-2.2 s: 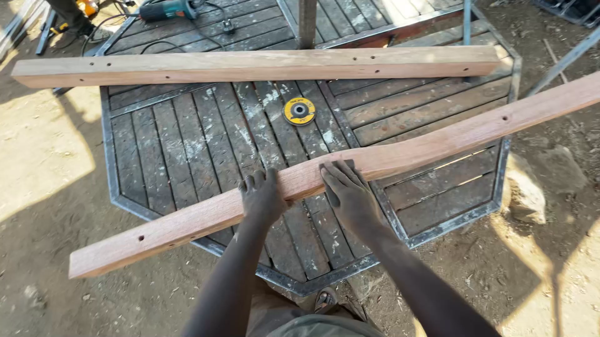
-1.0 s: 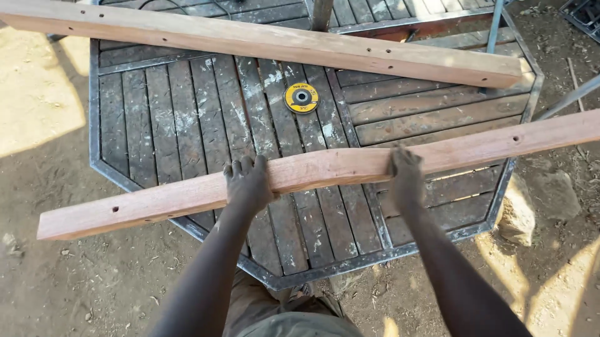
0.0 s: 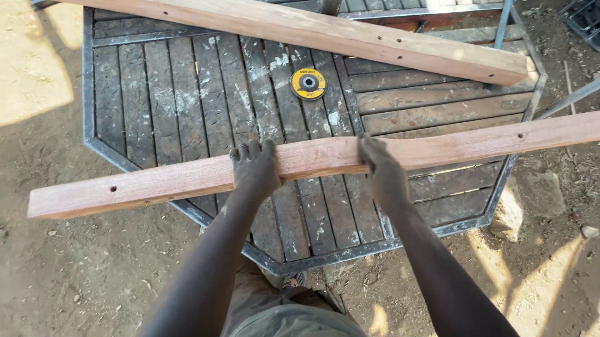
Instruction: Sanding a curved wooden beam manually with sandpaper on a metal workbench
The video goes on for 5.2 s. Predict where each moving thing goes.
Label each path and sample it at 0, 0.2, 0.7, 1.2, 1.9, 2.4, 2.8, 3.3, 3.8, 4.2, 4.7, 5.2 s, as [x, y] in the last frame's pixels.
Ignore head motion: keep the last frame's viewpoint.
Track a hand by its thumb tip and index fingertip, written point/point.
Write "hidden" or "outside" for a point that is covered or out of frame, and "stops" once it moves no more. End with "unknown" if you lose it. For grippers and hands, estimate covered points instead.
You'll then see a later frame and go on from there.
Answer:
dark piece of sandpaper: [369, 150] [343, 149] [339, 147] [341, 146] [340, 152] [396, 168] [401, 164] [384, 154] [370, 152] [369, 150] [372, 148] [340, 140]
left hand: [281, 186]/[270, 151] [281, 184]/[271, 153] [281, 186]/[272, 151] [279, 184]/[271, 152] [282, 187]/[271, 151] [281, 185]/[271, 151] [283, 187]/[271, 153] [285, 186]/[273, 150] [281, 184]/[270, 150] [281, 181]/[271, 152] [296, 152]/[273, 153] [276, 147]/[270, 152]
right hand: [369, 164]/[362, 145] [335, 167]/[327, 150] [324, 163]/[318, 146] [333, 162]/[326, 149] [297, 185]/[324, 153] [378, 187]/[385, 156] [393, 188]/[388, 160] [384, 178]/[375, 149] [372, 180]/[361, 151] [364, 173]/[358, 142] [362, 141]/[375, 143] [338, 114]/[342, 121]

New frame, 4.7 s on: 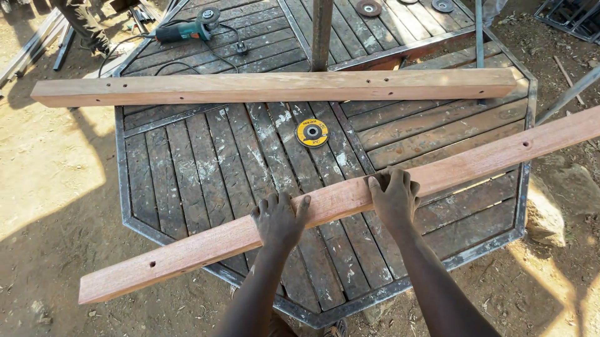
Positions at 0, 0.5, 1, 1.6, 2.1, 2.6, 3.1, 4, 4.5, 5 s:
curved pinkish wooden beam: [390, 186] [387, 185] [377, 180] [382, 182] [381, 181] [381, 182] [381, 185] [384, 186] [385, 182] [372, 182]
dark piece of sandpaper: [382, 183] [350, 180] [360, 180] [332, 187] [358, 183] [377, 184] [390, 191] [371, 199] [334, 205] [341, 200]
left hand: [311, 200]/[290, 204] [292, 198]/[287, 204] [292, 211]/[279, 208] [289, 211]/[276, 212] [290, 211]/[276, 208] [290, 212]/[275, 211] [290, 213]/[276, 210] [291, 215]/[277, 211] [291, 211]/[277, 211] [213, 264]/[196, 232]
right hand: [370, 179]/[383, 177] [343, 158]/[348, 162] [350, 165]/[356, 166] [321, 169]/[333, 171] [347, 168]/[360, 169] [368, 165]/[381, 170] [388, 172]/[397, 176] [369, 179]/[376, 184] [337, 179]/[345, 185] [328, 184]/[338, 180]

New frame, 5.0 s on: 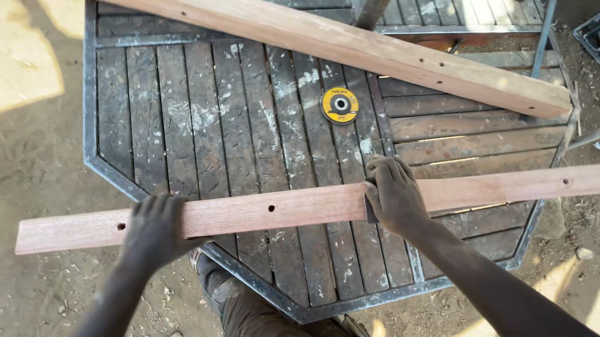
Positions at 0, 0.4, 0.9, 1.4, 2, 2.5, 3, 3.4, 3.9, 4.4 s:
curved pinkish wooden beam: [418, 197] [400, 210] [392, 201] [408, 199] [415, 198] [395, 200] [381, 204] [405, 205] [407, 204] [418, 206]
dark piece of sandpaper: [372, 206] [374, 205] [377, 203] [379, 202] [355, 205] [349, 204] [343, 203] [338, 202] [263, 212] [410, 203]
left hand: [203, 244]/[187, 203] [205, 249]/[189, 210] [205, 244]/[186, 208] [204, 242]/[186, 207] [204, 242]/[186, 206] [205, 243]/[181, 207] [206, 246]/[183, 208] [207, 249]/[185, 206] [219, 247]/[193, 200] [331, 233]/[313, 191]
right hand: [362, 184]/[373, 181] [205, 225]/[216, 211] [297, 188]/[305, 185] [366, 180]/[381, 173] [352, 187]/[363, 172] [231, 206]/[233, 177] [262, 200]/[262, 180] [335, 182]/[340, 177] [255, 202]/[265, 193] [425, 182]/[439, 182]

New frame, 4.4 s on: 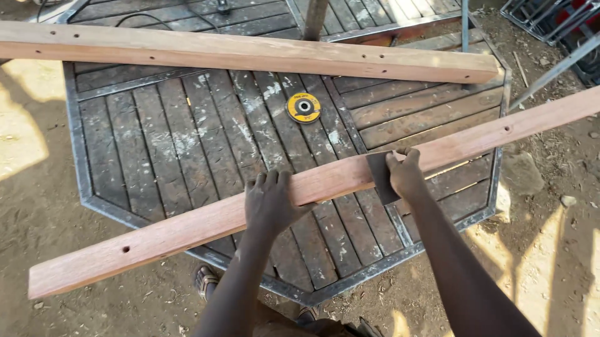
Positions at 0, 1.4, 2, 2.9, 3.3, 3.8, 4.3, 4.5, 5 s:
curved pinkish wooden beam: [380, 168] [389, 163] [392, 165] [387, 165] stops
dark piece of sandpaper: [382, 176] [371, 159] [370, 157] [369, 155] [371, 154] stops
right hand: [389, 155]/[402, 152] [365, 194]/[355, 169] [363, 194]/[353, 166] [359, 189]/[350, 162] [365, 190]/[353, 166] [364, 188]/[353, 165] stops

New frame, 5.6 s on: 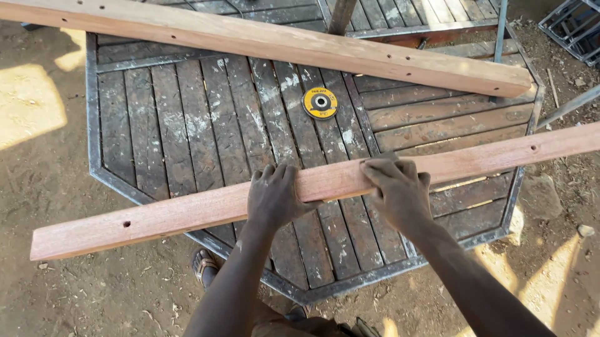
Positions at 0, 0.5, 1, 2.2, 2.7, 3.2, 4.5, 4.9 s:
dark piece of sandpaper: [383, 161] [386, 171] [383, 172] [390, 167] [389, 166] [386, 165] [404, 182] [373, 189]
right hand: [376, 194]/[367, 172] [380, 206]/[371, 184] [377, 208]/[369, 186] [384, 199]/[372, 175] [380, 197]/[371, 170] [380, 195]/[371, 174] [394, 214]/[394, 184] [361, 226]/[353, 196]

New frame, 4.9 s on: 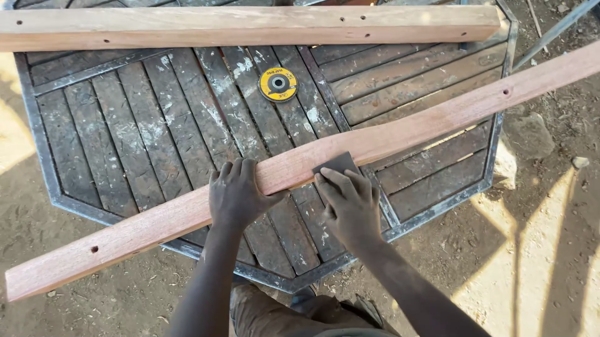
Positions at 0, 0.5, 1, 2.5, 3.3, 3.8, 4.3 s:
curved pinkish wooden beam: [367, 144] [367, 143] [365, 144] [367, 127] [358, 130] stops
dark piece of sandpaper: [337, 167] [361, 161] [370, 158] [312, 189] [313, 190] [317, 191] [309, 182]
left hand: [283, 198]/[255, 167] [284, 197]/[255, 166] [283, 197]/[255, 167] [300, 187]/[285, 151] [286, 191]/[288, 147] stops
right hand: [333, 206]/[317, 178] [346, 199]/[344, 161] [358, 191]/[357, 156] [326, 162]/[338, 183] [336, 162]/[334, 179] [340, 160]/[346, 179] [335, 163]/[326, 178]

